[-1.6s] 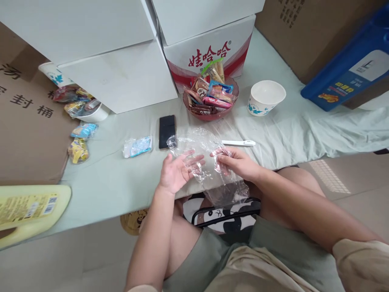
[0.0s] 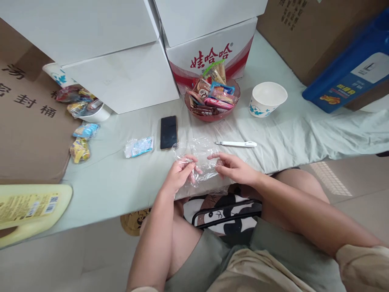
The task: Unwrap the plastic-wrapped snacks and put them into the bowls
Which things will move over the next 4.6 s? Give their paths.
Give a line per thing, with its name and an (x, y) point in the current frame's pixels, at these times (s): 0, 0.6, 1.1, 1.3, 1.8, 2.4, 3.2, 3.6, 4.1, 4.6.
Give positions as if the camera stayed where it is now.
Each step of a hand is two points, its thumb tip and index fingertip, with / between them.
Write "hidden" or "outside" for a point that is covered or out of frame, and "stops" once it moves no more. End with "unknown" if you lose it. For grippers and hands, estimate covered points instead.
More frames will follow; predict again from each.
clear plastic wrap sheet: (202, 165) (203, 167) (203, 177) (204, 178) (204, 174) (203, 178) (204, 180) stops
left hand: (198, 163)/(197, 162) (197, 164)/(197, 162) (197, 166)/(196, 166) (195, 165)/(194, 164) (194, 166)/(192, 163) (197, 166)/(190, 162) (191, 161)/(193, 161) (195, 164)/(196, 163) (192, 162)/(193, 160) (198, 167)/(192, 154)
right hand: (214, 168)/(206, 160) (213, 167)/(203, 158) (218, 169)/(211, 173) (222, 171)/(213, 175) (221, 160)/(215, 157) (216, 163)/(219, 166) (220, 163)/(218, 167) (224, 161)/(224, 166) (221, 162)/(218, 166) (219, 162)/(219, 167)

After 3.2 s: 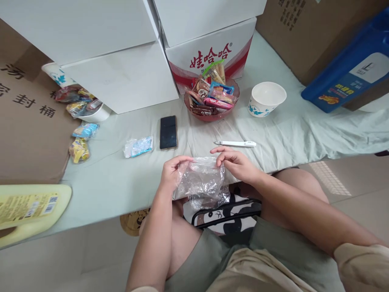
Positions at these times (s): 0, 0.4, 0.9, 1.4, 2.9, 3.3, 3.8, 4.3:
left hand: (190, 161)/(192, 161) (194, 163)/(195, 163) (191, 161)/(192, 160) (198, 167)/(191, 154) (196, 170)/(194, 152) (201, 166)/(194, 153) (195, 162)/(189, 152) (195, 164)/(188, 150)
right hand: (220, 162)/(218, 167) (223, 161)/(224, 166) (220, 162)/(218, 165) (218, 162)/(219, 166) (216, 161)/(213, 147) (217, 164)/(211, 152) (215, 164)/(216, 152) (212, 167)/(217, 167)

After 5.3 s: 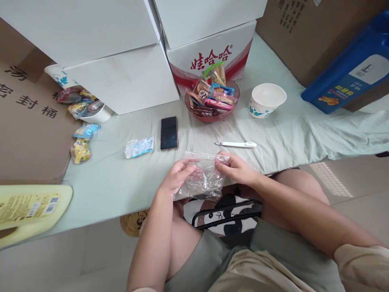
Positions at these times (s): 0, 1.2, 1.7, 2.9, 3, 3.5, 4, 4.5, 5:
clear plastic wrap sheet: (204, 174) (206, 174) (205, 172) (206, 171) (205, 172) (205, 175) (208, 178) stops
left hand: (198, 166)/(198, 162) (189, 165)/(193, 168) (194, 166)/(194, 170) (199, 169)/(191, 155) (200, 170)/(194, 155) (203, 170)/(198, 155) (201, 168)/(198, 163) (202, 167)/(195, 166) (202, 172)/(202, 169)
right hand: (213, 165)/(218, 167) (220, 158)/(221, 171) (214, 168)/(217, 167) (220, 156)/(216, 154) (214, 168)/(207, 161) (211, 180)/(203, 164) (214, 173)/(206, 170) (217, 171)/(206, 169) (217, 174)/(206, 178)

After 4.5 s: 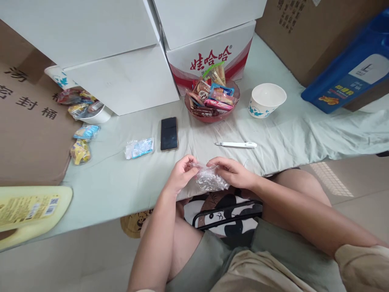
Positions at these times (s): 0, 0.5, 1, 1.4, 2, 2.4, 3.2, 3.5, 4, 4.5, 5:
clear plastic wrap sheet: (210, 178) (210, 181) (210, 181) (210, 181) (208, 179) (206, 168) (213, 173) (212, 161) (204, 144) (274, 85) hidden
left hand: (202, 168)/(195, 167) (203, 172)/(202, 169) (205, 175)/(204, 171) (207, 172)/(205, 171) (205, 168)/(201, 168) (193, 161)/(195, 154) (196, 160)/(202, 167) (205, 156)/(200, 151) (210, 142)/(200, 141) (268, 88)/(271, 84) (263, 103)/(263, 108)
right hand: (217, 171)/(206, 169) (218, 174)/(207, 178) (218, 175)/(208, 178) (218, 175)/(208, 179) (214, 174)/(205, 164) (212, 170)/(214, 170) (226, 155)/(221, 167) (221, 160)/(218, 146) (225, 148)/(221, 145) (215, 156)/(213, 155) (214, 153)/(213, 154)

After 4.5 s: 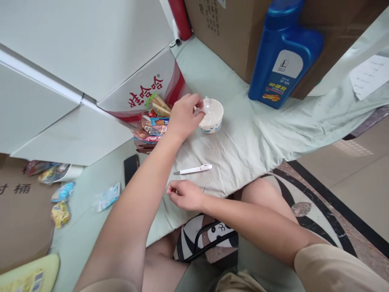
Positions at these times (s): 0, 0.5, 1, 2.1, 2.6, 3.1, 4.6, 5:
blue snack packet in plastic wrap: (108, 197) (108, 197) (108, 197) (123, 215) (172, 196) (174, 194) (168, 194) (170, 199)
white pen-shaped craft knife: (194, 170) (194, 170) (194, 170) (194, 170) (194, 170) (190, 174) (179, 187) (172, 192)
left hand: (201, 113)/(201, 109) (210, 122)/(213, 125) (98, 172)/(98, 169) (129, 223)/(126, 212) (158, 197)/(157, 182) (168, 197)/(159, 189) (162, 198)/(154, 188) (152, 199)/(157, 199)
right hand: (171, 197)/(168, 197) (169, 194)/(168, 195) (179, 209)/(177, 210) (180, 209)/(181, 208) (181, 208)/(179, 208) (191, 175)/(190, 170) (193, 179)/(190, 177) (183, 197)/(177, 194)

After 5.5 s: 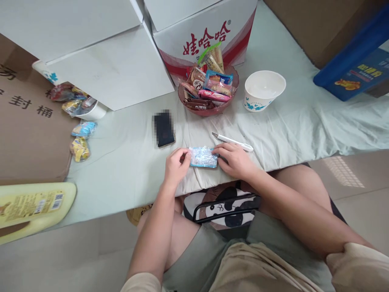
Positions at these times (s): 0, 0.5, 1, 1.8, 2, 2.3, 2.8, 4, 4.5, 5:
left hand: (189, 153)/(191, 155) (183, 148)/(184, 151) (181, 147)/(182, 151) (186, 150)/(180, 147) (178, 149)/(177, 147) (188, 152)/(183, 144) (177, 148)/(175, 145) (185, 153)/(185, 156) (177, 149)/(178, 150) (176, 149)/(176, 151)
right hand: (218, 158)/(211, 154) (222, 157)/(208, 152) (219, 159)/(206, 153) (223, 156)/(216, 160) (227, 152)/(221, 153) (215, 165)/(213, 152) (229, 145)/(223, 147) (226, 154)/(222, 148) (226, 155)/(221, 158) (221, 165)/(217, 166)

